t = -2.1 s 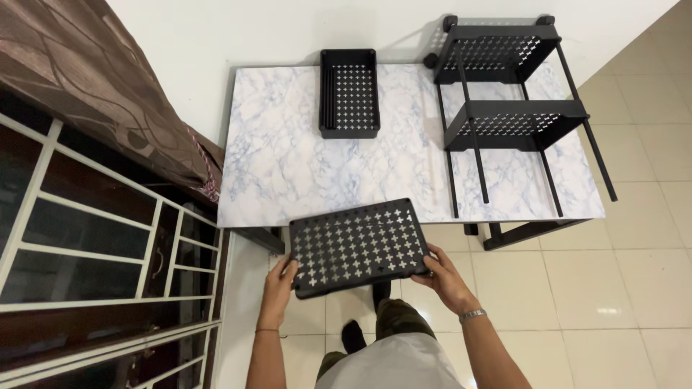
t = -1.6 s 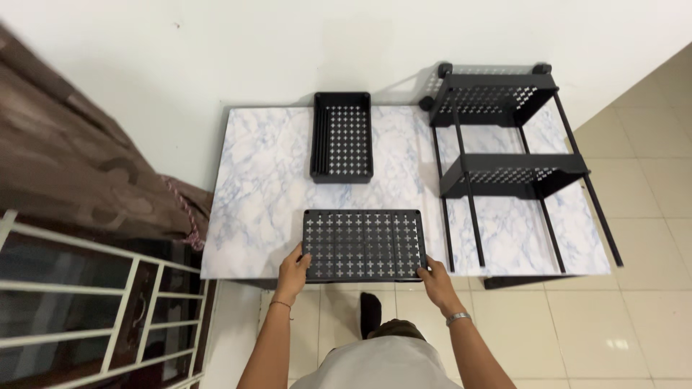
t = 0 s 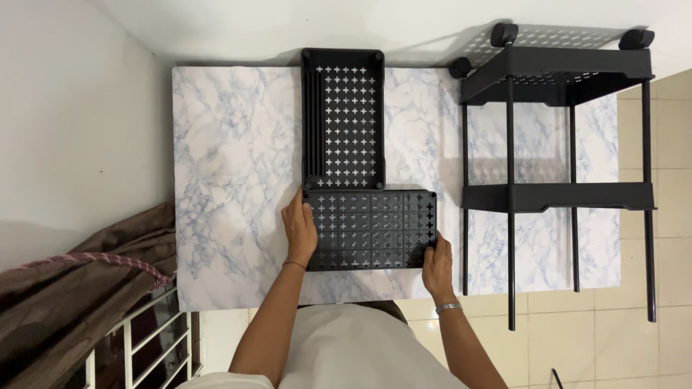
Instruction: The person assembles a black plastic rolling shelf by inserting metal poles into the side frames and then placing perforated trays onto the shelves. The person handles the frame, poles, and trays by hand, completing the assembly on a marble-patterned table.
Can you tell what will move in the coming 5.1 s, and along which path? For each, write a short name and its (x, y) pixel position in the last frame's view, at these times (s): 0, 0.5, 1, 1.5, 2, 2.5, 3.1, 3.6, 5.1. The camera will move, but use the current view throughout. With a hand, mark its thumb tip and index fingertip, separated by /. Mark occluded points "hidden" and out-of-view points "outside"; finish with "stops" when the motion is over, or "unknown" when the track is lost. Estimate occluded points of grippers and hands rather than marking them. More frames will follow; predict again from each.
black perforated tray: (370, 229) (375, 236) (373, 232) (373, 233) (375, 231) (371, 236) (372, 235) (380, 262) (383, 266)
left hand: (307, 204)/(302, 187) (314, 195)/(302, 179) (311, 186)/(305, 176) (318, 185)/(301, 171) (315, 185)/(303, 171) (314, 186)/(298, 170) (313, 249)/(299, 233) (318, 292)/(310, 271) (323, 306)/(316, 292)
right hand: (432, 248)/(437, 230) (417, 227)/(430, 206) (380, 200)/(382, 184) (381, 199)/(380, 184) (381, 199)/(381, 184) (382, 200)/(392, 180) (430, 264)/(437, 249) (441, 290)/(443, 273) (436, 300)/(446, 286)

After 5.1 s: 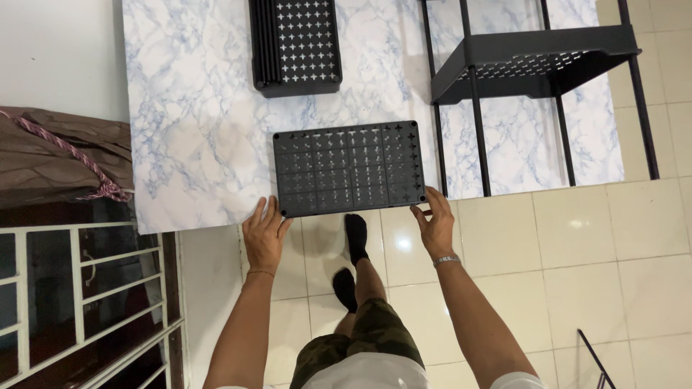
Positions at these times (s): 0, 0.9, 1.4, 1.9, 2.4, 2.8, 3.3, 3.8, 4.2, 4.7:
black perforated tray: (348, 169) (333, 168) stops
black wheeled shelf frame: (528, 56) (528, 56) (528, 56) (528, 56) (528, 56) (528, 56) (510, 47) (497, 48) (509, 40) (521, 47)
left hand: (290, 219)/(281, 204) (281, 247)/(277, 234) (285, 259)/(283, 246) (399, 266)/(395, 253) (423, 255)/(416, 241) (432, 199)/(419, 183) (442, 139)/(450, 135) (440, 117)/(437, 109) (453, 70)/(431, 59) (476, 17)/(473, 41)
right hand: (413, 206)/(422, 188) (434, 281)/(437, 261) (477, 293)/(477, 274) (598, 326)/(599, 310) (605, 318)/(601, 303) (591, 286)/(585, 275) (618, 199)/(595, 186) (605, 165)/(597, 158) (605, 87)/(616, 71) (615, 26)/(585, 47)

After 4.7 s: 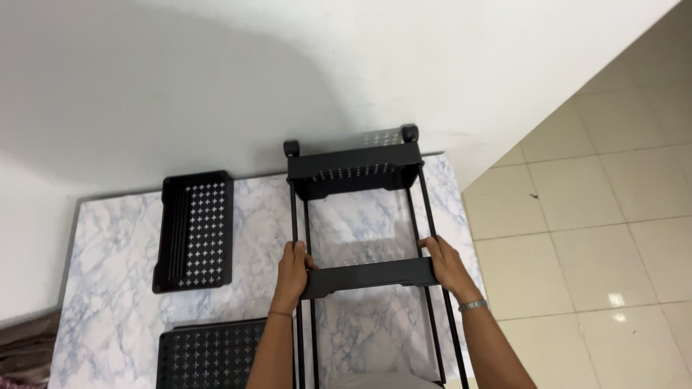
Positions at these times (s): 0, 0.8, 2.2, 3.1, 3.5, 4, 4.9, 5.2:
black wheeled shelf frame: (365, 246) (360, 248) (368, 254) (350, 293) (352, 293) (347, 308) (340, 286) (408, 276)
left hand: (299, 241)/(308, 253) (282, 195)/(291, 201) (284, 288)/(297, 292) (247, 361)/(255, 349) (247, 360)/(256, 344) (243, 362)/(251, 349) outside/(443, 374) (365, 348)/(367, 352)
right hand: (430, 238)/(422, 245) (410, 183)/(409, 197) (452, 271)/(446, 276) (442, 337)/(430, 339) (443, 331)/(431, 339) (434, 341)/(432, 345) (460, 283)/(451, 272) (458, 310)/(455, 327)

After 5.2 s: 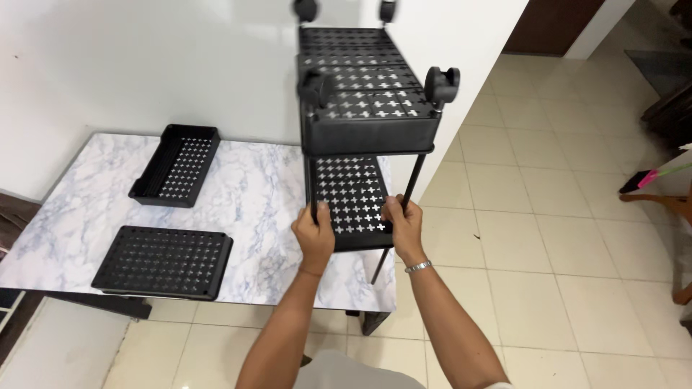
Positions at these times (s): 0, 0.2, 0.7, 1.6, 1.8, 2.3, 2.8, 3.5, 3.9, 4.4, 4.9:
black wheeled shelf frame: (357, 149) (367, 142) (358, 134) (357, 119) (356, 121) (361, 118) (351, 116) (366, 112) stops
left hand: (322, 204)/(323, 217) (327, 190)/(326, 201) (325, 179)/(325, 194) (326, 174)/(322, 188) (323, 174)/(326, 183) (322, 179)/(324, 172) (318, 170)/(318, 166) (327, 221)/(315, 208) (318, 290)/(315, 280) (303, 302)/(303, 291) (234, 316)/(241, 306)
right hand: (391, 198)/(389, 215) (395, 190)/(390, 215) (389, 184)/(382, 205) (388, 177)/(384, 196) (387, 178)/(381, 195) (387, 183)/(382, 194) (375, 190)/(381, 184) (419, 336)/(437, 319) (430, 360)/(443, 341) (412, 355)/(423, 337) (342, 346)/(355, 328)

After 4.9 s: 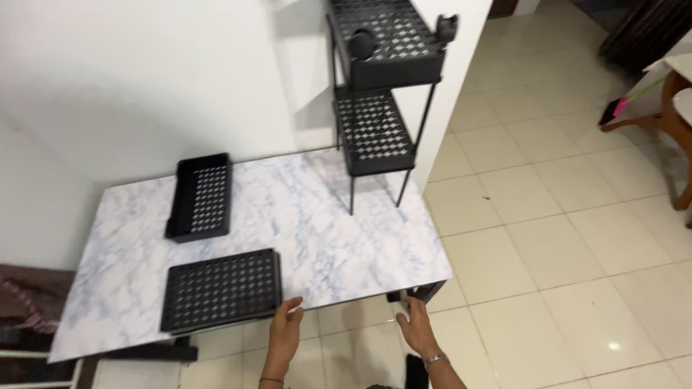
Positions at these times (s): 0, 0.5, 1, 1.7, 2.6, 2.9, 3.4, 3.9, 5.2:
black wheeled shelf frame: (381, 92) (381, 92) (381, 92) (376, 89) (362, 119) (299, 123) (181, 168) (183, 180) (187, 190)
left hand: (299, 309)/(301, 300) (250, 335)/(257, 326) (235, 313)/(243, 306) (234, 271)/(238, 267) (239, 228)/(241, 218) (208, 232)/(194, 209) (170, 279)/(170, 274) (179, 294)/(179, 288) (208, 305)/(209, 293)
right hand: (398, 315)/(405, 297) (370, 300)/(376, 280) (368, 203)/(377, 204) (370, 163)/(379, 168) (405, 202)/(396, 194) (370, 209)/(355, 202) (309, 200)/(300, 206) (298, 200)/(290, 209) (292, 206)/(287, 217)

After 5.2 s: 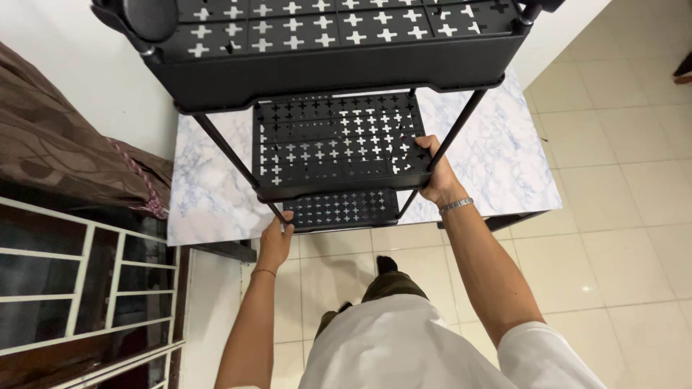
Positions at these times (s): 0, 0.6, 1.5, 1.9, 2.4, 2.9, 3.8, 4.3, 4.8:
black perforated tray: (341, 207) (345, 210) (343, 212) (359, 202) (419, 172) (465, 161) (542, 146) stops
black wheeled shelf frame: (339, 103) (350, 118) (357, 136) (385, 116) (476, 80) (480, 51) (492, 70) (489, 70) (486, 68)
left hand: (291, 226)/(290, 214) (294, 229)/(296, 219) (290, 230)/(285, 222) (299, 244)/(288, 226) (324, 224)/(320, 205) (443, 137)/(426, 112) (464, 116)/(462, 128) (460, 117)/(459, 124) (450, 123)/(453, 121)
right hand: (419, 137)/(407, 149) (430, 142)/(413, 150) (428, 147)/(411, 156) (450, 148)/(434, 153) (516, 156)/(500, 152) (461, 143)/(458, 138) (527, 104)/(508, 122) (525, 107)/(506, 123) (525, 109)/(506, 122)

